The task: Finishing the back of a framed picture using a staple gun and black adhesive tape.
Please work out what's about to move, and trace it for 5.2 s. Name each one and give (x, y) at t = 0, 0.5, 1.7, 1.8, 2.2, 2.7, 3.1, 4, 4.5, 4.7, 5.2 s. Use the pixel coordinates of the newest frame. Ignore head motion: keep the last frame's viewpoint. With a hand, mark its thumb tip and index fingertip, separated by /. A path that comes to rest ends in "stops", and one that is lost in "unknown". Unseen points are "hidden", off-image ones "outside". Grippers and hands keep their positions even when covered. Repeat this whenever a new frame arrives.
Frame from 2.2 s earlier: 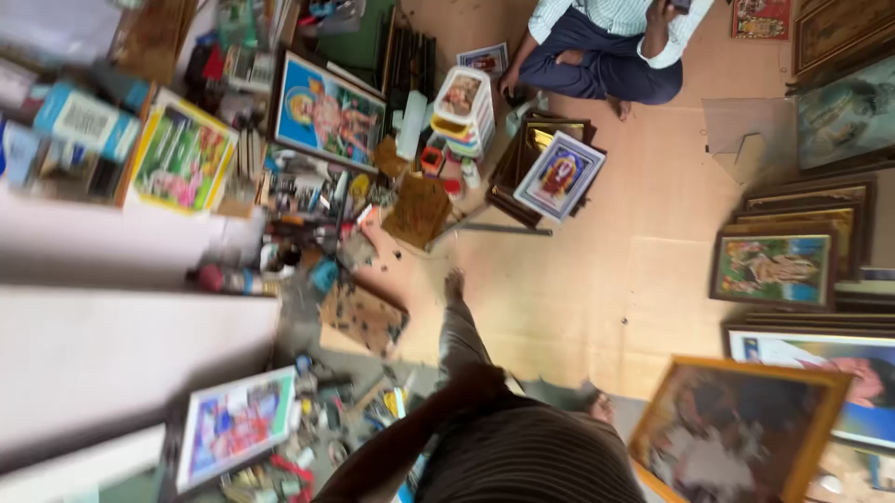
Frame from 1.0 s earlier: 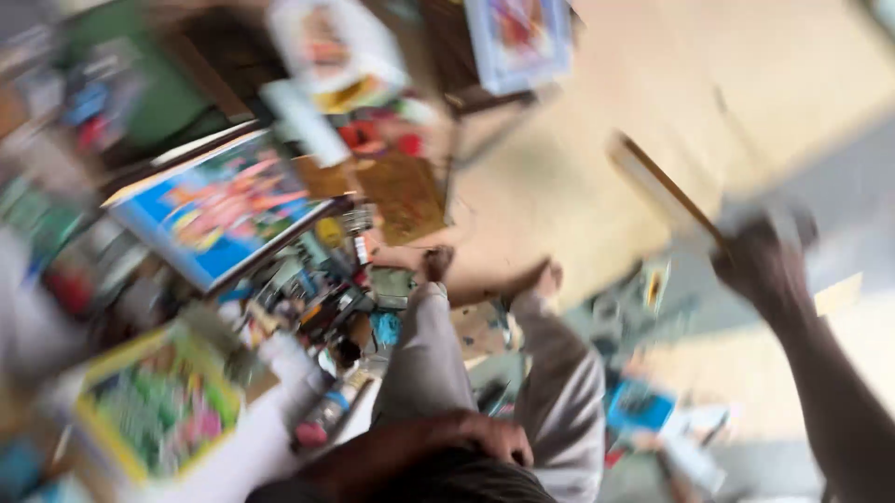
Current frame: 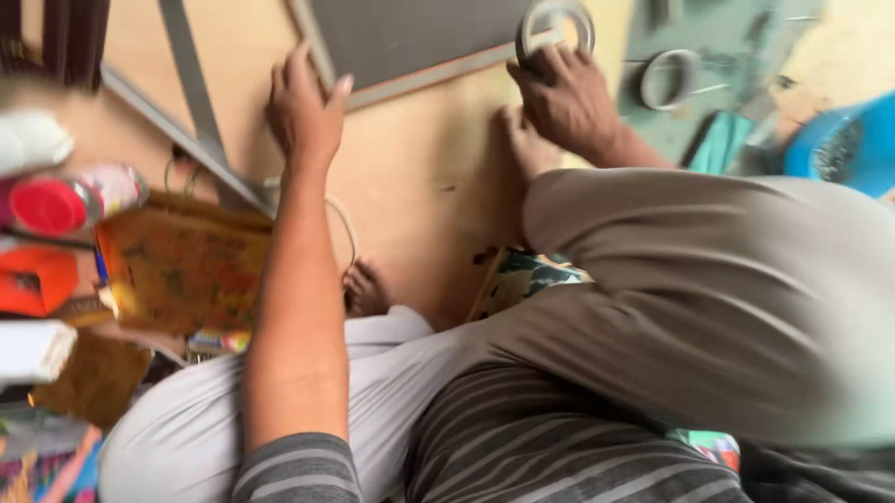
orange-edged picture frame with dark backing: (413, 31) outside outside outside outside outside outside outside outside outside outside
black adhesive tape roll: (555, 31) (602, 170) (590, 99) stops
left hand: (346, 82)/(304, 47) (373, 48)/outside outside outside outside outside outside outside outside outside outside
right hand: (527, 110)/(511, 70) (598, 158)/(608, 148) (460, 135)/(463, 111) (470, 141)/(470, 120) (508, 172)/(508, 159) (505, 177)/(518, 165) (493, 168)/(492, 159) (492, 141)/(495, 131) (497, 155)/(502, 146) (496, 147)/(498, 138) (485, 100)/(486, 78)

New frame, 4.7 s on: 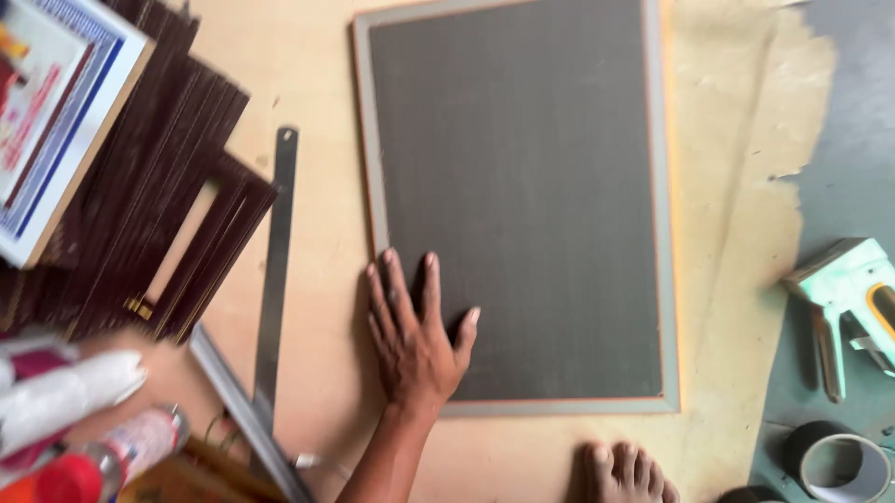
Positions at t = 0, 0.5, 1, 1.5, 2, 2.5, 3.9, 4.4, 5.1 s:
orange-edged picture frame with dark backing: (517, 200) (521, 180) (536, 212) (538, 228) (504, 236) (509, 263) (512, 230) (512, 233) (512, 225)
mint green staple gun: (849, 307) (849, 307) (849, 307) (849, 307) (807, 350) (677, 436) (662, 302) (656, 288) (627, 181)
left hand: (475, 313)/(431, 256) (474, 275)/(429, 219) (559, 336)/(532, 271) (583, 394)/(582, 315) (607, 396)/(585, 316) (610, 451)/(620, 360) (603, 280)/(592, 203) (606, 276)/(594, 198) (600, 257)/(590, 186)
right hand: (599, 457)/(603, 442) (595, 407)/(600, 386) (574, 350)/(614, 253) (597, 349)/(632, 278) (768, 367)/(827, 358) (679, 450)/(717, 459) (686, 342)/(705, 334) (677, 341)/(708, 348) (688, 257)/(729, 266)

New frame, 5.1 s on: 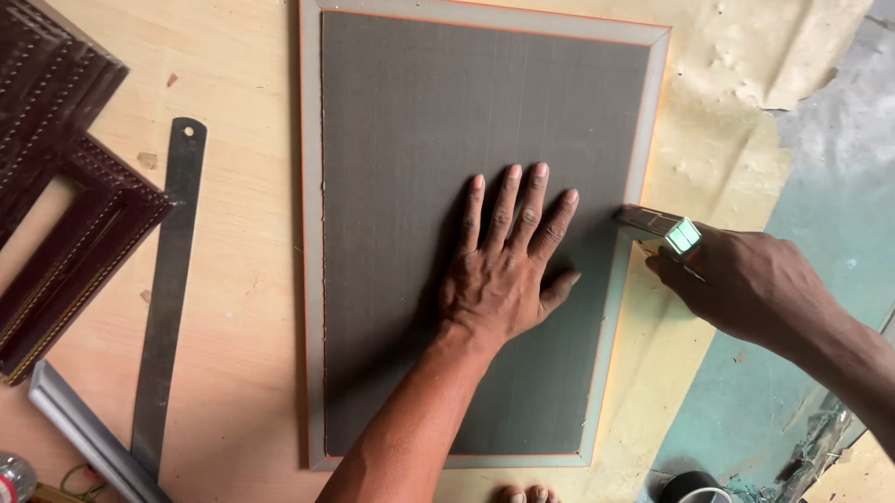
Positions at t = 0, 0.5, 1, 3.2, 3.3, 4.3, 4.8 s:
orange-edged picture frame with dark backing: (473, 231) (461, 218) (473, 224) (473, 202) (467, 226) (461, 334) (425, 320)
mint green staple gun: (668, 233) (702, 171) (883, 4) outside outside outside (761, 474)
left hand: (573, 273)/(569, 192) (576, 261)/(573, 179) (579, 255)/(560, 173) (287, 86)/(241, 31) (361, 116)/(318, 29) (501, 311)/(478, 242) (651, 422)/(660, 317)
right hand: (657, 270)/(692, 279) (645, 242)/(652, 227) (702, 146)/(724, 164) (552, 269)/(588, 260) (570, 267)/(611, 255) (704, 428)/(760, 408) (725, 441)/(749, 415)

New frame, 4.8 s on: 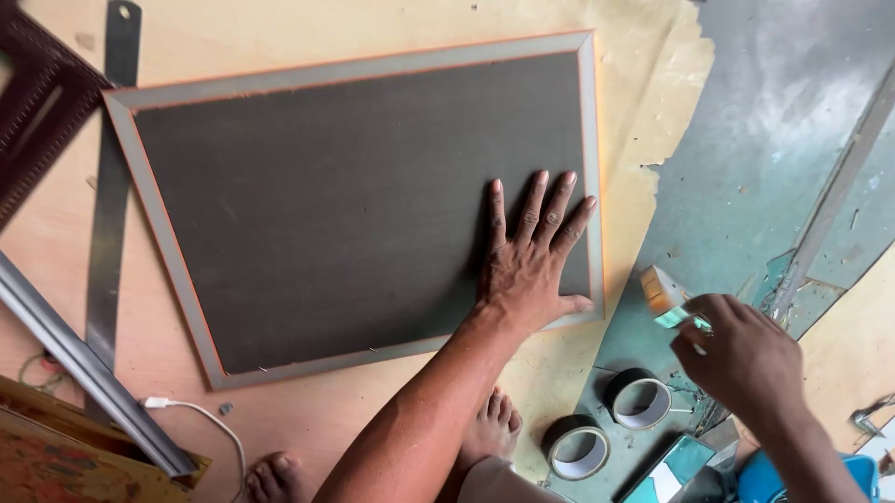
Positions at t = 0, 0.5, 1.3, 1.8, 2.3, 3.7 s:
mint green staple gun: (674, 307) (629, 301) (663, 278) (631, 109) (633, 105) (638, 209)
left hand: (591, 311)/(592, 198) (589, 295)/(575, 199) (580, 263)/(560, 159) (563, 201)/(537, 113) (561, 193)/(535, 105) (570, 187)/(541, 92)
right hand: (668, 339)/(690, 315) (626, 327)/(651, 319) (644, 304)/(661, 291) (632, 153)/(660, 166) (627, 143)/(678, 168) (625, 236)/(648, 237)

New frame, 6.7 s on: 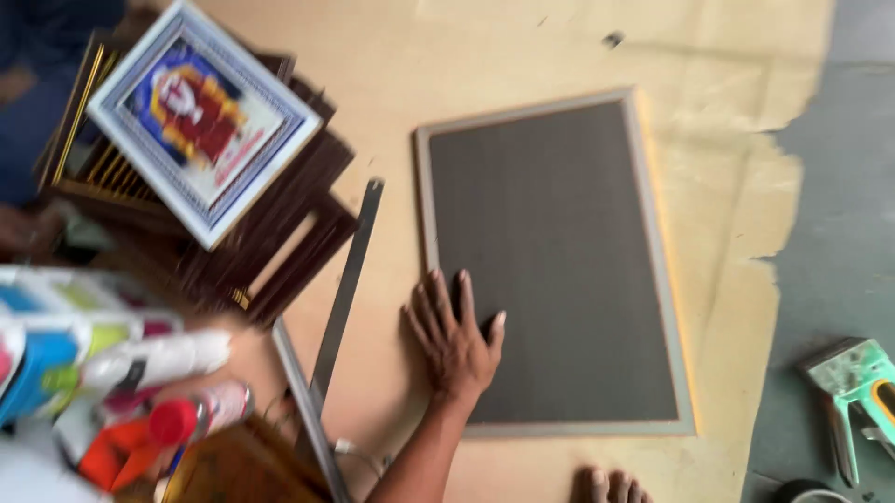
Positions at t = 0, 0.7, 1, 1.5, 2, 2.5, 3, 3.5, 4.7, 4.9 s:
orange-edged picture frame with dark backing: (548, 272) (537, 257) (537, 256) (533, 267) (534, 282) (543, 288) (542, 317) (542, 345) stops
mint green staple gun: (856, 395) (856, 395) (856, 395) (856, 395) (856, 395) (856, 395) (833, 397) (804, 424) (716, 432) (738, 413)
left hand: (493, 313)/(451, 271) (495, 317)/(455, 277) (502, 317)/(463, 277) (501, 318)/(464, 280) (506, 334)/(470, 295) (521, 341)/(485, 299) (603, 360)/(577, 310) (604, 356)/(575, 306) (609, 356)/(582, 308) (614, 350)/(585, 300)

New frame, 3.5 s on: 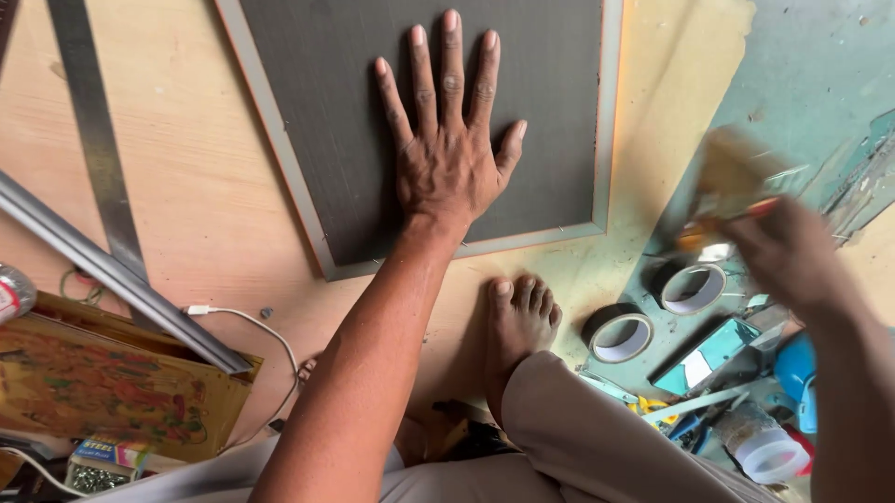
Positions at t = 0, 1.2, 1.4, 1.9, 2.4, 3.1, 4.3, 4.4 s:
orange-edged picture frame with dark backing: (434, 105) (439, 106) (435, 103) (415, 126) (415, 126) (419, 91) (415, 57) (416, 45)
mint green staple gun: (727, 189) (639, 215) (678, 198) (632, 149) (626, 138) (668, 39) outside outside
left hand: (523, 118)/(490, 30) (530, 118)/(500, 34) (540, 111)/(508, 17) (551, 69)/outside (552, 57)/outside (557, 22)/outside (556, 12)/outside (553, 17)/outside
right hand: (726, 222)/(734, 219) (618, 237)/(644, 250) (652, 218)/(685, 244) (630, 185)/(665, 195) (628, 179)/(662, 173) (671, 96)/(703, 85) outside/(737, 34) outside

